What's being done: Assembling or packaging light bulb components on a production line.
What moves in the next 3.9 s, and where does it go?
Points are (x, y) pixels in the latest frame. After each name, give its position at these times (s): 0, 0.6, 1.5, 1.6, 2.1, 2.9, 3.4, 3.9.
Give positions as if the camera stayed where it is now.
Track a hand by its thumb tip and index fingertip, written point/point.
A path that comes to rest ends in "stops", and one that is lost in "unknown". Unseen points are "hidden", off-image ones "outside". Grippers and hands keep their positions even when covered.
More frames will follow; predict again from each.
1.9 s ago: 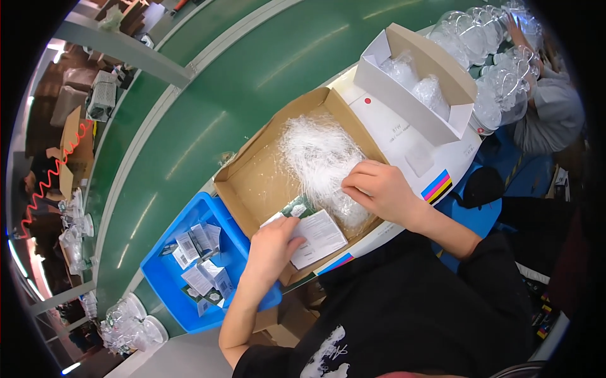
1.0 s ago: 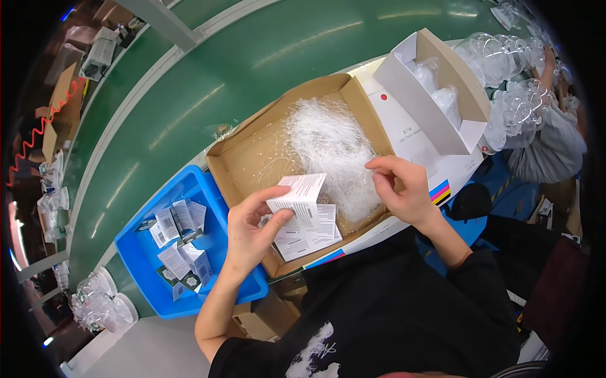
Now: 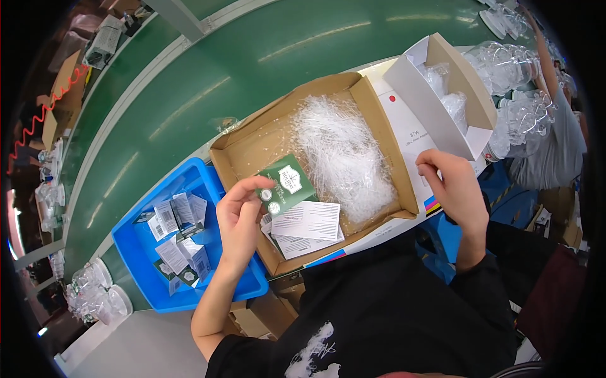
green and white folded hang tag: (283, 186) (302, 208) (301, 207) (301, 208) (301, 206) (287, 214) (274, 222) (281, 232)
thin clear plastic tag loop: (416, 165) (323, 188) (323, 184) (323, 185) hidden hidden hidden hidden
left hand: (260, 190)/(266, 189) (292, 207)/(290, 187) (293, 206)/(291, 187) (292, 208)/(290, 189) (289, 208)/(286, 190) (280, 208)/(273, 196) (268, 204)/(271, 188) (271, 211)/(276, 212)
right hand: (425, 168)/(423, 164) (333, 193)/(331, 187) (331, 187)/(330, 184) (331, 189)/(330, 185) (325, 195)/(324, 190) (309, 198)/(312, 193) (303, 213)/(307, 211) (306, 221)/(308, 220)

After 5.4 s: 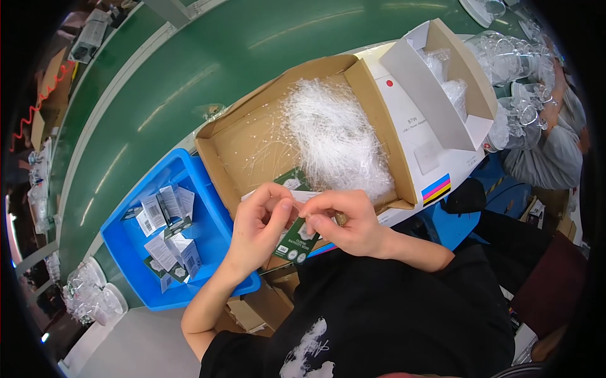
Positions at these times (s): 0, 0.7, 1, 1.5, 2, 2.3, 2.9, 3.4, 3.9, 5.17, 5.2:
green and white folded hang tag: (297, 239) (307, 217) (306, 215) (311, 218) (333, 215) (313, 219) (321, 207) (334, 128) (322, 147) (326, 150) (333, 153)
thin clear plastic tag loop: (297, 210) (305, 205) (306, 205) (306, 209) (303, 210) (298, 220) (303, 208) (322, 131) hidden hidden hidden
left hand: (290, 201)/(293, 202) (285, 199)/(291, 202) (299, 208)/(305, 200) (303, 215)/(299, 186) (299, 216)/(298, 192) (294, 223)/(291, 200) (297, 216)/(296, 194) (261, 180)/(264, 167) (243, 171)/(246, 164) (240, 182)/(243, 175) (239, 180)/(242, 173)
right hand: (312, 221)/(304, 214) (324, 200)/(312, 198) (319, 208)/(310, 200) (317, 211)/(309, 205) (315, 211)/(309, 206) (310, 223)/(307, 217) (310, 213)/(308, 206) (381, 121)/(381, 121) (357, 153)/(357, 148) (376, 145)/(373, 139) (386, 144)/(383, 138)

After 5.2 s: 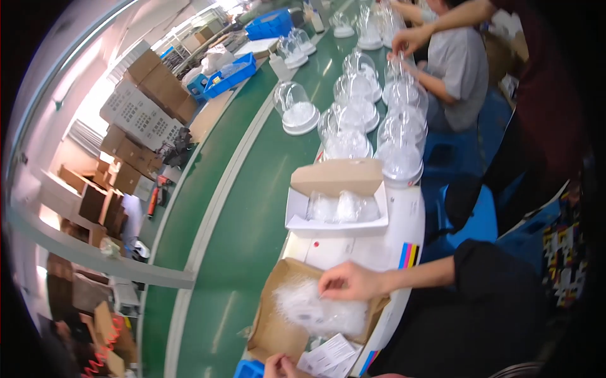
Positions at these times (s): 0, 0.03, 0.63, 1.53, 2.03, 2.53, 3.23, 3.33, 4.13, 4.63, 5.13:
green and white folded hang tag: (311, 316) (315, 314) (373, 223) (289, 119) (267, 104) (275, 110) (250, 121) (250, 123) (201, 156) (163, 209) (151, 218)
clear dome with white base: (296, 108) (296, 108) (296, 108) (296, 108) (296, 108) (296, 108) (296, 108) (296, 108) (212, 148) (172, 205) (156, 300)
thin clear plastic tag loop: hidden hidden (330, 205) (279, 116) (271, 94) (275, 100) (277, 96) (276, 97) hidden hidden hidden
left hand: (285, 358)/(283, 354) (283, 358)/(282, 354) (304, 297)/(292, 268) (277, 130)/(276, 119) (266, 98)/(264, 93) (270, 101)/(267, 102) (276, 102)/(275, 101) (276, 103)/(276, 103) (188, 137)/(186, 137) (156, 201)/(149, 202) (222, 240)/(208, 215)
right hand: (325, 296)/(323, 293) (327, 293)/(324, 290) (342, 192)/(340, 194) (280, 107)/(280, 112) (276, 92)/(280, 93) (278, 98)/(283, 98) (276, 101)/(283, 103) (277, 102)/(284, 103) (270, 114)/(275, 117) (261, 130)/(265, 131) (271, 196)/(270, 193)

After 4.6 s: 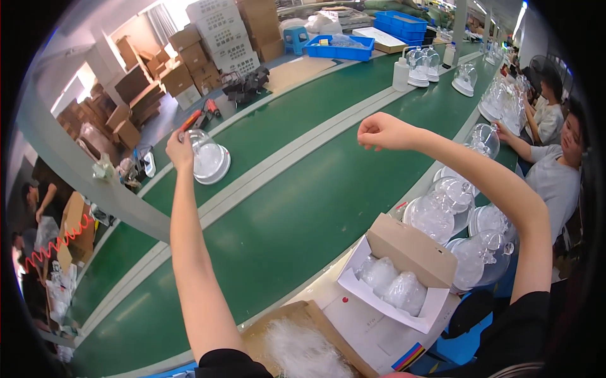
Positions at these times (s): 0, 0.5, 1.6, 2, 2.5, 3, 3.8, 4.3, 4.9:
green and white folded hang tag: (193, 148) (172, 160) hidden hidden hidden hidden hidden hidden hidden
green and white folded hang tag: outside outside outside outside outside outside (212, 364) (216, 362) (223, 372)
clear dome with white base: (206, 158) (143, 353) stops
left hand: (190, 133)/(182, 130) (243, 232)/(243, 197) outside outside outside outside/(224, 363) (211, 370)/(191, 352) (225, 372)/(200, 354) (223, 370)/(215, 367)
right hand: (361, 140)/(363, 143) (344, 248)/(344, 242) (319, 319)/(317, 318) (315, 328)/(317, 323) (283, 350)/(288, 343) outside (243, 365)/(242, 360) (254, 356)/(249, 349) (252, 355)/(251, 352)

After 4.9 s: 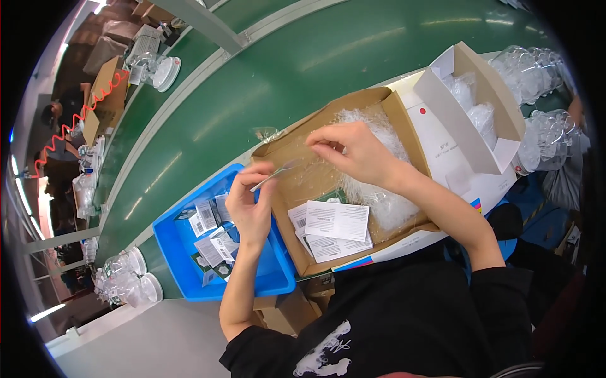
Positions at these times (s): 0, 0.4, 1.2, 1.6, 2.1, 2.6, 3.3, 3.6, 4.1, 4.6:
green and white folded hang tag: (274, 175) (281, 184) (287, 187) (289, 188) (295, 191) (291, 189) (296, 195) (294, 192) (300, 194) (301, 196)
thin clear plastic tag loop: (307, 146) (312, 145) (309, 148) (313, 148) (302, 185) (306, 183) (302, 181) (302, 185) stops
left hand: (272, 177)/(264, 170) (275, 183)/(268, 172) (283, 186)/(275, 174) (283, 186)/(276, 175) (292, 190)/(286, 184) (281, 185)/(283, 179) (296, 193)/(292, 184) (299, 194)/(296, 186) (303, 197)/(297, 187) (303, 198)/(297, 189)
right hand: (318, 149)/(317, 146) (319, 146)/(320, 144) (318, 152)/(316, 147) (319, 150)/(321, 147) (313, 193)/(310, 189) (316, 190)/(313, 187) (309, 178)/(306, 179) (307, 178)/(304, 180) (306, 182)/(305, 186) (304, 185)/(304, 190)

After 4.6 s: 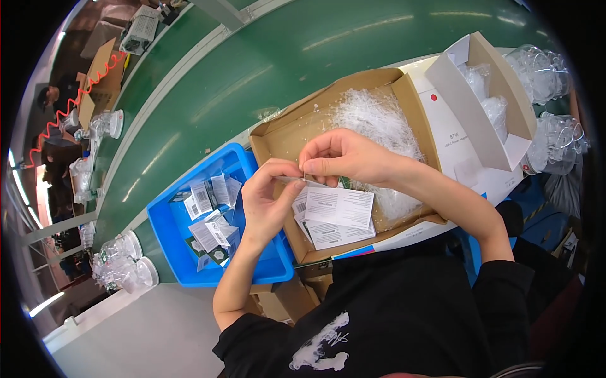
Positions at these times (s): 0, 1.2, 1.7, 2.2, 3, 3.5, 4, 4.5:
green and white folded hang tag: (301, 181) (310, 187) (315, 183) (312, 200) (304, 196) (297, 184) (288, 155) (320, 186)
thin clear plastic tag loop: (303, 174) (296, 172) (298, 170) (299, 166) (292, 172) (294, 172) (298, 162) (294, 170)
left hand: (303, 183)/(297, 173) (298, 181)/(289, 174) (298, 182)/(291, 174) (290, 177)/(289, 182) (281, 171)/(278, 168) (281, 171)/(277, 168) (281, 165)/(280, 158) (290, 170)/(287, 151)
right hand: (306, 170)/(305, 175) (305, 164)/(298, 172) (307, 166)/(300, 170) (315, 156)/(306, 155) (306, 181)/(298, 174) (308, 189)/(298, 184) (309, 187)/(298, 184) (308, 174)/(300, 169)

